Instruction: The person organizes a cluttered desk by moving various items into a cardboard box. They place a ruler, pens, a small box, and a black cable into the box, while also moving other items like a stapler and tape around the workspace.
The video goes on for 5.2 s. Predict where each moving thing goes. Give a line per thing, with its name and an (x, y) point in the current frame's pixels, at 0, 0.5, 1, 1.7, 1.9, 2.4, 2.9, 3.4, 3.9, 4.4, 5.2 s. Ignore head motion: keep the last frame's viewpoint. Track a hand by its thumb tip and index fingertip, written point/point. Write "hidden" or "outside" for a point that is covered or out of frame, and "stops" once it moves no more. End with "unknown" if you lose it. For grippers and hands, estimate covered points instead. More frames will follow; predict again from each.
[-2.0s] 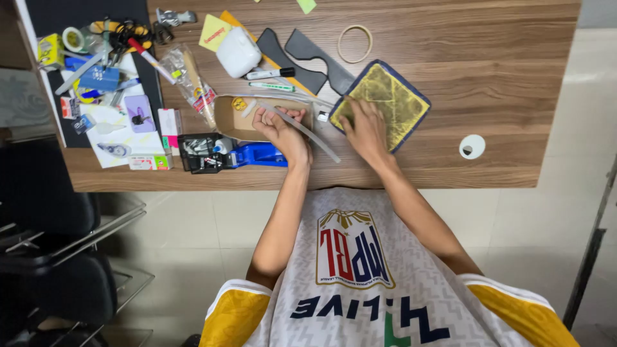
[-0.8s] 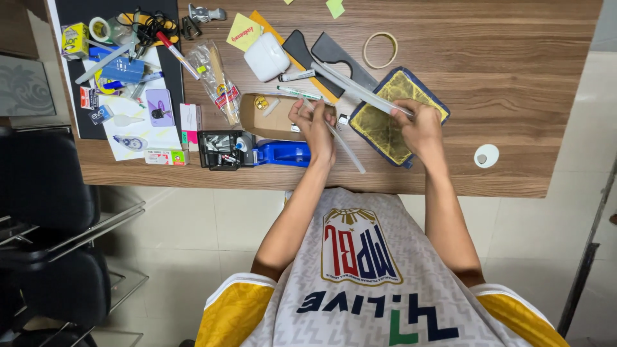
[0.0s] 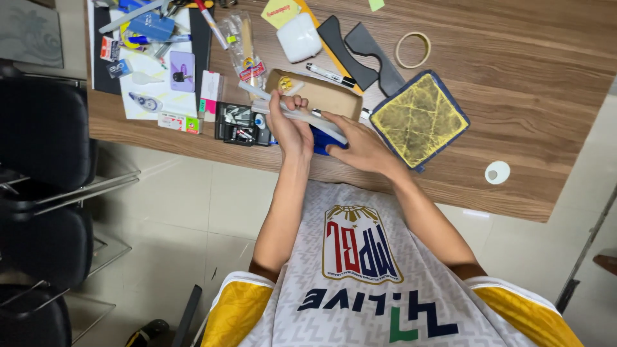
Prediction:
single clear glue stick: (301, 116) (270, 105) (318, 83) (336, 90) (337, 88) hidden hidden hidden hidden hidden hidden
bunch of clear glue sticks: (297, 113) (267, 103) (316, 79) (337, 87) (338, 85) (348, 83) stops
brown cardboard box: (316, 98) (316, 98) (316, 98) (338, 89) (338, 87) (345, 88) stops
left hand: (273, 93)/(280, 93) (225, 83)/(231, 79) (294, 71)/(303, 65) (321, 85)/(320, 86) (329, 92)/(324, 83) (332, 92)/(348, 78) (319, 84)/(324, 78) (322, 90)/(327, 74) (321, 83)/(324, 81) stops
right hand: (329, 151)/(324, 112) (297, 119)/(298, 109) (340, 93)/(336, 81) (347, 97)/(341, 85) (348, 100)/(344, 85) (353, 97)/(351, 85) (356, 97)/(357, 87) (360, 90)/(359, 80) (366, 90)/(361, 80) stops

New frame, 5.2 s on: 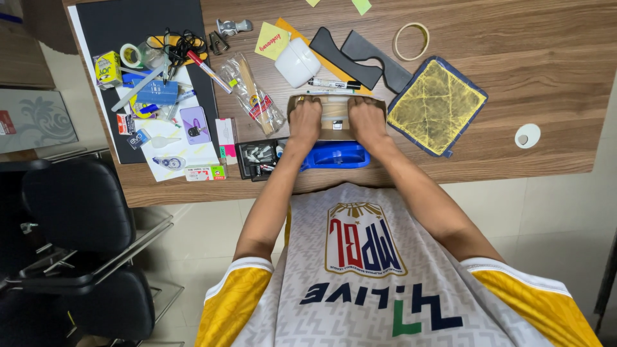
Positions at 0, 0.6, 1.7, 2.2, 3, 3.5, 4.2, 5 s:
bunch of clear glue sticks: (335, 111) (336, 113) (337, 119) (336, 127) (333, 128) stops
left hand: (311, 115)/(314, 110) (313, 119)/(314, 119) (313, 123)/(316, 113) (314, 125)/(315, 122) (313, 123)/(316, 123) (317, 130)/(317, 124) (322, 139)/(318, 130) (317, 129)/(317, 126)
right hand: (358, 113)/(354, 105) (361, 124)/(355, 113) (360, 118)/(355, 113) (360, 121)/(358, 120) (347, 128)/(351, 123) (341, 133)/(333, 125) (342, 123)/(340, 117) (334, 95)/(337, 91)

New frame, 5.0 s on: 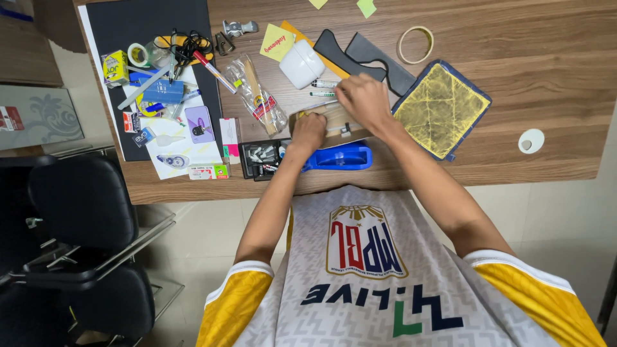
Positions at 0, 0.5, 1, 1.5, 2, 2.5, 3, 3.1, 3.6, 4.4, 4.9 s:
bunch of clear glue sticks: (336, 127) (332, 140) stops
brown cardboard box: (338, 123) (341, 131) (340, 129) (338, 134) (323, 140) (315, 143) stops
pair of white markers, black and green: (331, 89) (332, 100) (331, 94) (338, 136) (328, 132) (323, 138) stops
orange ruler: (326, 61) (326, 61) (326, 61) (326, 61) (326, 61) (326, 61) (298, 70) (298, 71) (308, 93) (306, 81) (304, 68)
white rounded plastic case: (302, 64) (302, 64) (302, 64) (302, 64) (302, 64) (302, 64) (266, 79) (267, 79) (270, 87) (254, 93) (254, 83)
left hand: (320, 128)/(320, 125) (329, 107)/(327, 110) (328, 108)/(326, 110) (306, 114)/(311, 117) (319, 123)/(318, 121) (313, 95)/(313, 91) (314, 96)/(299, 91) (315, 96)/(301, 91) (317, 98)/(304, 90) (306, 96)/(291, 94) (307, 91)/(299, 83)
right hand: (337, 92)/(341, 89) (341, 106)/(340, 93) (343, 98)/(338, 91) (357, 139)/(350, 129) (337, 138)/(332, 129) (331, 97)/(326, 91) (332, 107)/(331, 85) (330, 107)/(334, 91) (335, 115)/(345, 94) (342, 108)/(349, 96) (341, 93)/(347, 83)

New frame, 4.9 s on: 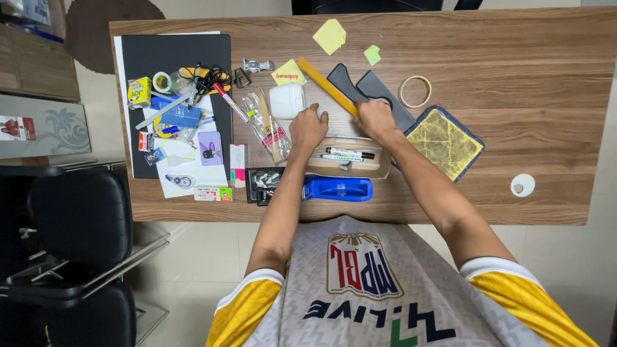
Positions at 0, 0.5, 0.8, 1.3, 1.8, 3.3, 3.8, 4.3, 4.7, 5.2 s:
orange ruler: (330, 89) (332, 121) (319, 134) (320, 135) (303, 136) (345, 103) stops
red-capped white marker: (230, 102) (230, 102) (230, 102) (230, 102) (230, 102) (248, 96) (252, 87) (277, 91) (372, 106) (381, 130)
pale green pen: hidden hidden hidden hidden hidden (227, 96) (233, 84) (236, 96) (341, 124) (369, 142)
left hand: (325, 113)/(317, 106) (294, 132)/(271, 101) (292, 129)/(274, 120) (296, 131)/(289, 127) (294, 133)/(281, 125) (244, 119)/(243, 111) (231, 96)/(223, 81) (234, 115)/(225, 103) (323, 135)/(330, 122) (357, 146)/(365, 137)
right hand: (355, 119)/(361, 110) (358, 139)/(355, 129) (357, 153)/(356, 145) (356, 151)/(357, 145) (329, 151)/(330, 141) (254, 111)/(263, 95) (258, 95)/(266, 89) (268, 100)/(274, 94) (372, 106)/(378, 99) (384, 134)/(383, 127)

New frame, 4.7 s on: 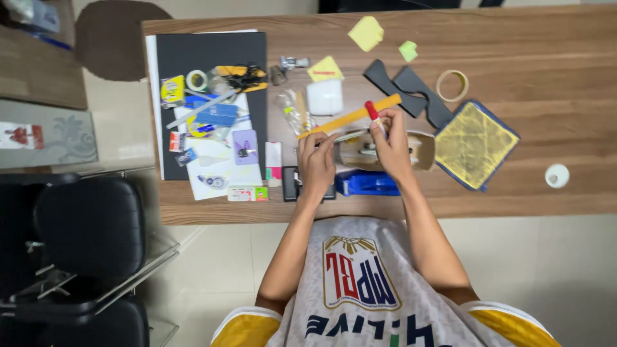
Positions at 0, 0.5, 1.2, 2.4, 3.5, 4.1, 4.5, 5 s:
red-capped white marker: (377, 120) (385, 140) (395, 140) stops
pale green pen: (345, 136) (375, 149) (388, 146) stops
yellow Joy clip box: (200, 126) (200, 126) (200, 126) (200, 126) (204, 128) (213, 137) (227, 141) (204, 155)
left hand: (330, 149)/(336, 136) (361, 155)/(368, 145) (316, 163)/(317, 154) (236, 148)/(213, 135) (232, 142)/(214, 113) (233, 147)/(228, 129) (249, 151)/(243, 126) (241, 160)/(221, 141)
right hand: (377, 119)/(382, 112) (387, 143)/(386, 136) (332, 163)/(329, 157) (258, 161)/(257, 153) (243, 133)/(237, 119) (252, 142)/(242, 117) (259, 136)/(259, 126) (222, 136)/(221, 127)

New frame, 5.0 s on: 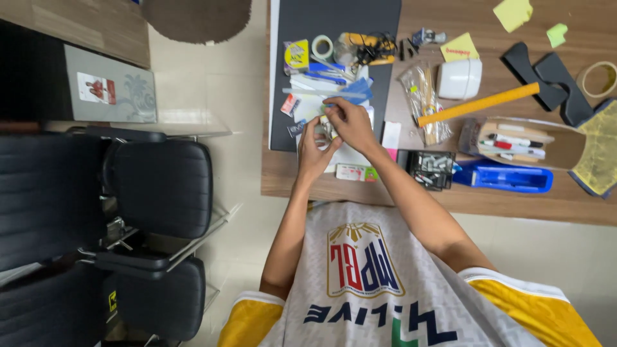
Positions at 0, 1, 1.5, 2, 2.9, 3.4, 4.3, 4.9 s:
yellow Joy clip box: (325, 130) (285, 101) (317, 107) (375, 131) (389, 152) (383, 140) (423, 142) (441, 138)
yellow Joy clip box: (296, 55) (290, 67) (328, 105) (396, 141) (418, 157) (409, 152) hidden hidden
left hand: (341, 140)/(320, 117) (299, 105)/(281, 88) (323, 108)/(316, 96) (386, 134)/(375, 121) (395, 148)/(390, 141) (389, 140)/(384, 128) (427, 165)/(418, 118) (452, 159)/(438, 120)
right hand: (328, 111)/(326, 102) (295, 79)/(304, 68) (328, 118)/(339, 111) (394, 160)/(396, 120) (415, 173)/(418, 142) (407, 170)/(410, 136) (438, 167)/(430, 130) (438, 149)/(440, 137)

